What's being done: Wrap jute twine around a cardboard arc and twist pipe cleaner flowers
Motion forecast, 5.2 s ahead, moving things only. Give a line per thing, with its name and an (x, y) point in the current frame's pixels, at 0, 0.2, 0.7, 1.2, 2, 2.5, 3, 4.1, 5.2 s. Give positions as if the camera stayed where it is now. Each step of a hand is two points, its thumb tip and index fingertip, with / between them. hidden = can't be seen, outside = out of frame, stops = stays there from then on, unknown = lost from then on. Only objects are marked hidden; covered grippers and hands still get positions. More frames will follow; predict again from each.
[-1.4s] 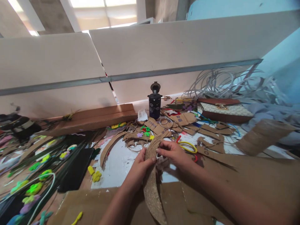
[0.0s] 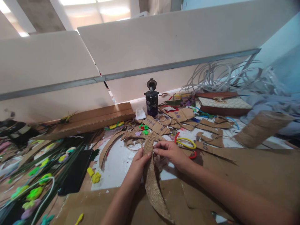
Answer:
twine-wrapped cardboard crescent with hanging star: (150, 180) (151, 180) (151, 174) (149, 176) (151, 176) (151, 176) (153, 175) (150, 175) (141, 174)
left hand: (154, 152)/(154, 147) (155, 153)/(155, 147) (152, 151)/(153, 148) (152, 151)/(151, 147) (157, 154)/(156, 149) (155, 154)/(152, 147) (157, 155)/(154, 147) (152, 153)/(150, 148) (141, 145)/(141, 149)
right hand: (153, 150)/(154, 152) (154, 151)/(156, 153) (152, 155)/(154, 155) (158, 144)/(161, 148) (154, 149)/(156, 151) (154, 147)/(154, 149) (156, 148)/(158, 150) (155, 152)/(150, 150) (162, 146)/(156, 144)

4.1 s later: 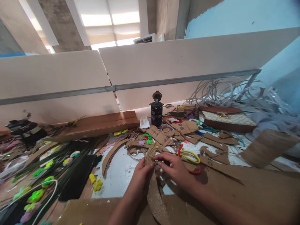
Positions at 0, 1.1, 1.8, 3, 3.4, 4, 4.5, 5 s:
twine-wrapped cardboard crescent with hanging star: (153, 186) (144, 185) (139, 175) (140, 171) (141, 180) stops
scissors with red and yellow handles: (187, 158) (187, 158) (207, 159) (211, 161) stops
left hand: (155, 163)/(154, 158) (145, 154)/(144, 158) (140, 153)/(140, 157) (139, 153)/(141, 155) (141, 155)/(142, 157) (142, 155)/(142, 158) stops
right hand: (159, 162)/(153, 160) (166, 156)/(160, 155) (203, 161)/(195, 157) (223, 206)/(217, 203) unknown

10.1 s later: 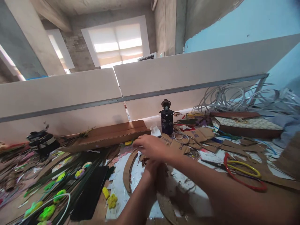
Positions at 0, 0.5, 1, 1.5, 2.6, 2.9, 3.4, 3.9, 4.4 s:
twine-wrapped cardboard crescent with hanging star: (162, 189) (162, 190) (172, 192) stops
white glue bottle with yellow label: hidden (135, 145) (182, 152) (189, 162) (196, 153) (195, 153) (194, 166) (195, 165) (194, 167)
left hand: (160, 151)/(166, 159) (163, 156)/(166, 161) (167, 162)/(170, 160) (175, 160)/(176, 164) (180, 170)/(178, 180) (172, 166)/(171, 162) (184, 164)/(181, 158) (179, 159)/(176, 159) (188, 167)/(183, 165)
right hand: (136, 152)/(131, 151) (140, 143)/(136, 142) (184, 156)/(178, 150) (191, 167)/(182, 161) (200, 156)/(194, 149) (198, 154)/(191, 148) (192, 159)/(185, 161) (194, 158)/(185, 159) (198, 157)/(182, 160)

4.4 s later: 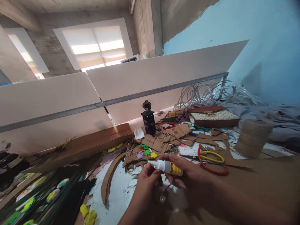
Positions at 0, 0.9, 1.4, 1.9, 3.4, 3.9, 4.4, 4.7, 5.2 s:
twine-wrapped cardboard crescent with hanging star: (151, 195) (151, 195) (151, 195) (151, 197) (158, 200) (158, 211) (152, 204) (152, 206) (152, 208)
white glue bottle with yellow label: (168, 167) (168, 157) (170, 154) (171, 153) (166, 165) (166, 167) (172, 157) (171, 163) (172, 166)
left hand: (164, 168)/(161, 166) (159, 169)/(155, 164) (152, 175)/(148, 176) (152, 184)/(147, 178) (155, 173)/(148, 164) (163, 178)/(154, 172) (156, 175)/(149, 170) (156, 175)/(149, 170) (159, 177)/(151, 171)
right hand: (171, 157)/(159, 161) (168, 161)/(166, 154) (169, 158)/(168, 150) (171, 154)/(170, 149) (171, 167)/(166, 159) (170, 171)/(164, 162) (174, 158)/(170, 153) (169, 165)/(169, 158) (168, 169)/(169, 162)

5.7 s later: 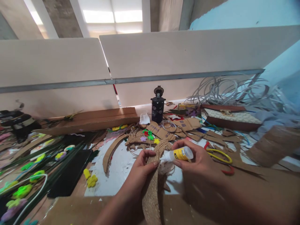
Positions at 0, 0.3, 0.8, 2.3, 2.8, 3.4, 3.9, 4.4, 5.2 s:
white glue bottle with yellow label: (177, 155) (177, 153) (178, 152) (180, 154) (180, 153) (180, 153) (180, 150) (181, 148) (176, 159)
right hand: (172, 160)/(173, 151) (175, 157)/(174, 149) (174, 155)/(174, 149) (173, 157)/(175, 154) (174, 157)/(176, 152) (174, 155)/(176, 151) (175, 152)/(176, 149) (176, 150)/(177, 147) (171, 163)/(171, 159)

